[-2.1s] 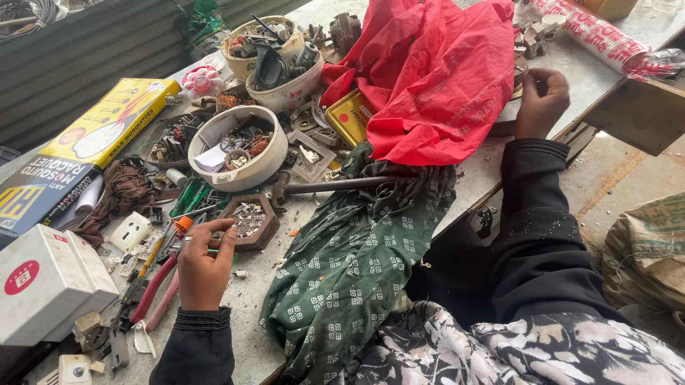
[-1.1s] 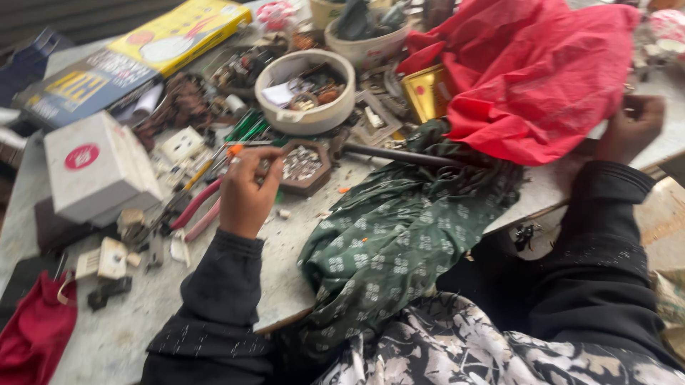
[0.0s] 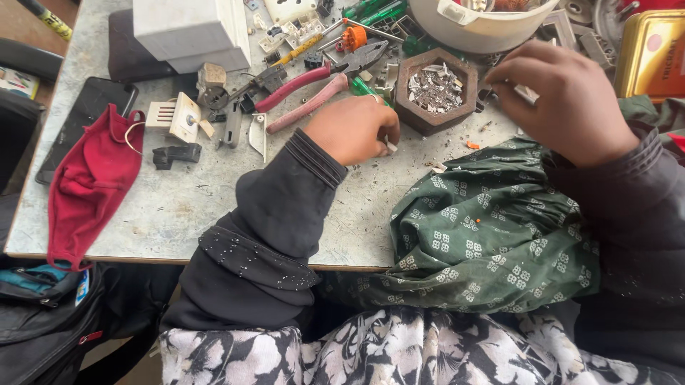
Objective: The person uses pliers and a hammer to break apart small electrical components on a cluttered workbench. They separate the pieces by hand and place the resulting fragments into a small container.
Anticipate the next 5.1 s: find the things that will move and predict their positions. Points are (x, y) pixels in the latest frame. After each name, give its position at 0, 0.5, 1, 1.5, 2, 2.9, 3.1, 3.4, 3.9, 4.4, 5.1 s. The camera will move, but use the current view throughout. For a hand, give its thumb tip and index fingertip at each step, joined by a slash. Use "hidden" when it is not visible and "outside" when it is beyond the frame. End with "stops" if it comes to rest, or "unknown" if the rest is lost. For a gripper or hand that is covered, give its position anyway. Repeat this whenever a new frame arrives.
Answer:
hammer with dark metal handle: (495, 94) (495, 94) (495, 94) (495, 94) (495, 94) (502, 88) (516, 70) (481, 78) (470, 77) (484, 68) (463, 91)
small white and metal electrical component: (391, 147) (436, 128) (449, 120) (452, 125) (463, 133) hidden hidden hidden hidden hidden hidden
left hand: (389, 152)/(389, 138) (424, 140)/(439, 113) (433, 133)/(439, 113) (439, 138)/(448, 112) (447, 145)/(456, 125) (441, 137)/(419, 42) (445, 148)/(419, 40) (447, 149)/(400, 33) (441, 142)/(410, 33) (441, 143)/(413, 38) (444, 152)/(416, 36)
right hand: (498, 93)/(498, 85) (440, 145)/(447, 115) (453, 143)/(459, 130) (459, 137)/(469, 115) (464, 146)/(478, 134) (512, 112)/(516, 85) (527, 90)/(531, 63) (483, 101)/(486, 69) (471, 104)/(470, 76) (487, 102)/(487, 78) (473, 112)/(472, 84)

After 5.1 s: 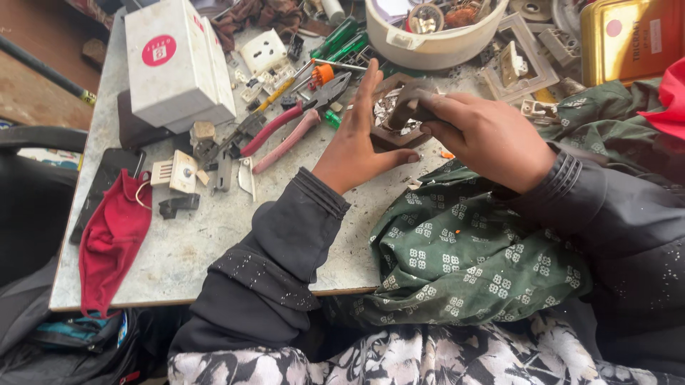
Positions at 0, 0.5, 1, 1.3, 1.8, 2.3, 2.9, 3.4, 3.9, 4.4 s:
hammer with dark metal handle: (421, 105) (439, 85) (450, 64) (436, 85) (458, 84) (491, 107) (491, 107) (491, 107) (491, 107) (459, 89)
left hand: (419, 163)/(369, 62) (417, 166)/(369, 62) (417, 164)/(368, 62) (413, 150)/(392, 82) (408, 140)/(412, 122) (407, 139)/(410, 112) (405, 141)/(405, 128) (400, 140)/(408, 127) (400, 141)/(413, 118) (396, 135)/(394, 123)
right hand: (432, 123)/(426, 97) (440, 119)/(437, 98) (446, 111)/(444, 87) (445, 114)/(443, 89) (467, 109)/(460, 66) (429, 144)/(423, 107) (428, 147)/(418, 125) (424, 146)/(424, 129) (430, 134)/(429, 119) (455, 113)/(463, 73)

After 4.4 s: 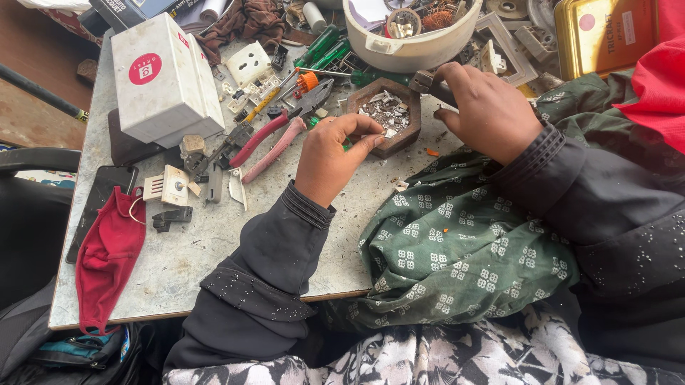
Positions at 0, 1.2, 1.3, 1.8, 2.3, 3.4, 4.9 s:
hammer with dark metal handle: (441, 92) (428, 80) (413, 109) (444, 63) (410, 107) (425, 78) (648, 81)
small white and metal electrical component: (387, 134) (380, 132) (378, 133) (374, 136) (378, 132) (387, 132) (383, 135)
left hand: (381, 139)/(379, 128) (373, 135)/(366, 133) (373, 135)/(367, 132) (368, 133)/(362, 129) (370, 136)/(365, 131) (372, 144)/(377, 137) (369, 136)/(369, 127)
right hand: (439, 115)/(444, 76) (434, 120)/(427, 89) (432, 127)/(419, 97) (441, 110)/(436, 80) (423, 126)/(417, 95) (429, 116)/(421, 94) (397, 148)/(388, 128)

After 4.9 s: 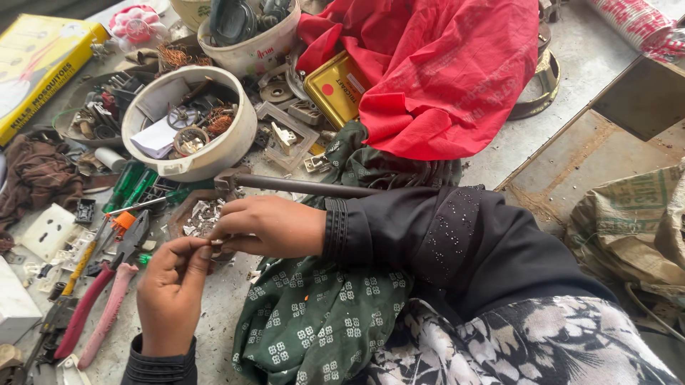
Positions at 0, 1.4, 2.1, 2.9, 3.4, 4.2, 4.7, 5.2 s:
hammer with dark metal handle: (289, 186) (289, 186) (289, 186) (289, 186) (238, 174) (161, 248) (160, 224) (224, 182)
small white and metal electrical component: (216, 245) (221, 243) (218, 241) (187, 236) (190, 226) (200, 231) (203, 237) (197, 233)
left hand: (206, 250)/(203, 241) (215, 255)/(215, 243) (210, 255)/(206, 240) (182, 239)/(175, 236) (185, 233)/(177, 232) (194, 238)/(189, 237) (197, 241)/(193, 241) (192, 240)/(189, 240)
right hand: (231, 252)/(213, 239) (228, 252)/(223, 239) (228, 244)/(226, 231) (238, 208)/(223, 180) (259, 180)/(238, 165) (239, 225)/(215, 198) (235, 224)/(209, 198) (268, 191)/(240, 160)

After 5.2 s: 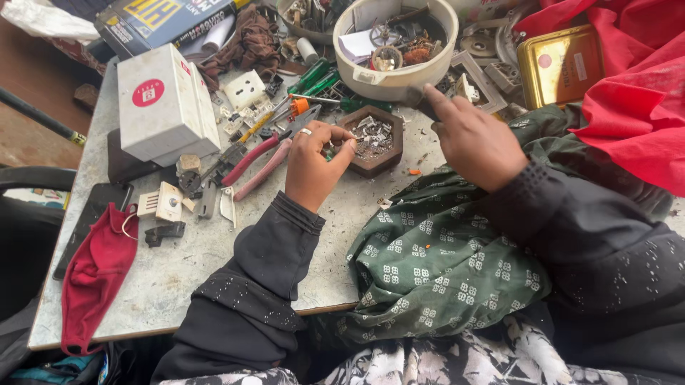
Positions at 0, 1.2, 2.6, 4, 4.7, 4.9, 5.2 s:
hammer with dark metal handle: (424, 101) (421, 121) stops
small white and metal electrical component: (358, 140) (373, 157) stops
left hand: (352, 144)/(348, 143) (362, 164)/(355, 147) (363, 161)/(361, 154) (364, 160)/(359, 146) (369, 161)/(367, 147) stops
right hand: (438, 131)/(430, 89) (382, 169)/(386, 152) (386, 168)/(380, 151) (386, 161)/(384, 148) stops

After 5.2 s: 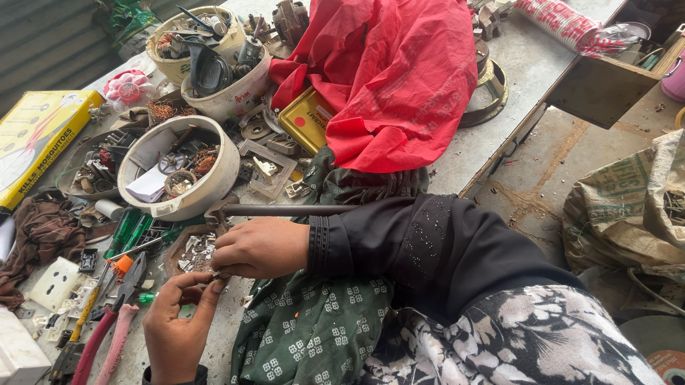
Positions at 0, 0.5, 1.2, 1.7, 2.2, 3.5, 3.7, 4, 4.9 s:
hammer with dark metal handle: (270, 211) (270, 211) (270, 211) (270, 211) (270, 211) (270, 211) (268, 206) (260, 200) (262, 213)
small white and metal electrical component: (218, 276) (221, 275) (219, 275) (219, 274) (218, 272) (186, 278) (194, 280) (199, 277) (201, 277)
left hand: (220, 286)/(207, 278) (222, 286)/(210, 277) (220, 284)/(207, 277) (220, 284)/(209, 276) (217, 284)/(208, 271) (186, 287)/(181, 280) (190, 286)/(184, 274) (196, 286)/(190, 280) (192, 290)/(188, 286)
right hand: (225, 279)/(221, 269) (228, 278)/(224, 268) (227, 278)/(221, 268) (227, 278)/(224, 268) (226, 277)/(218, 264) (250, 252)/(234, 231) (265, 236)/(241, 215) (243, 244)/(218, 218) (244, 249)/(213, 231)

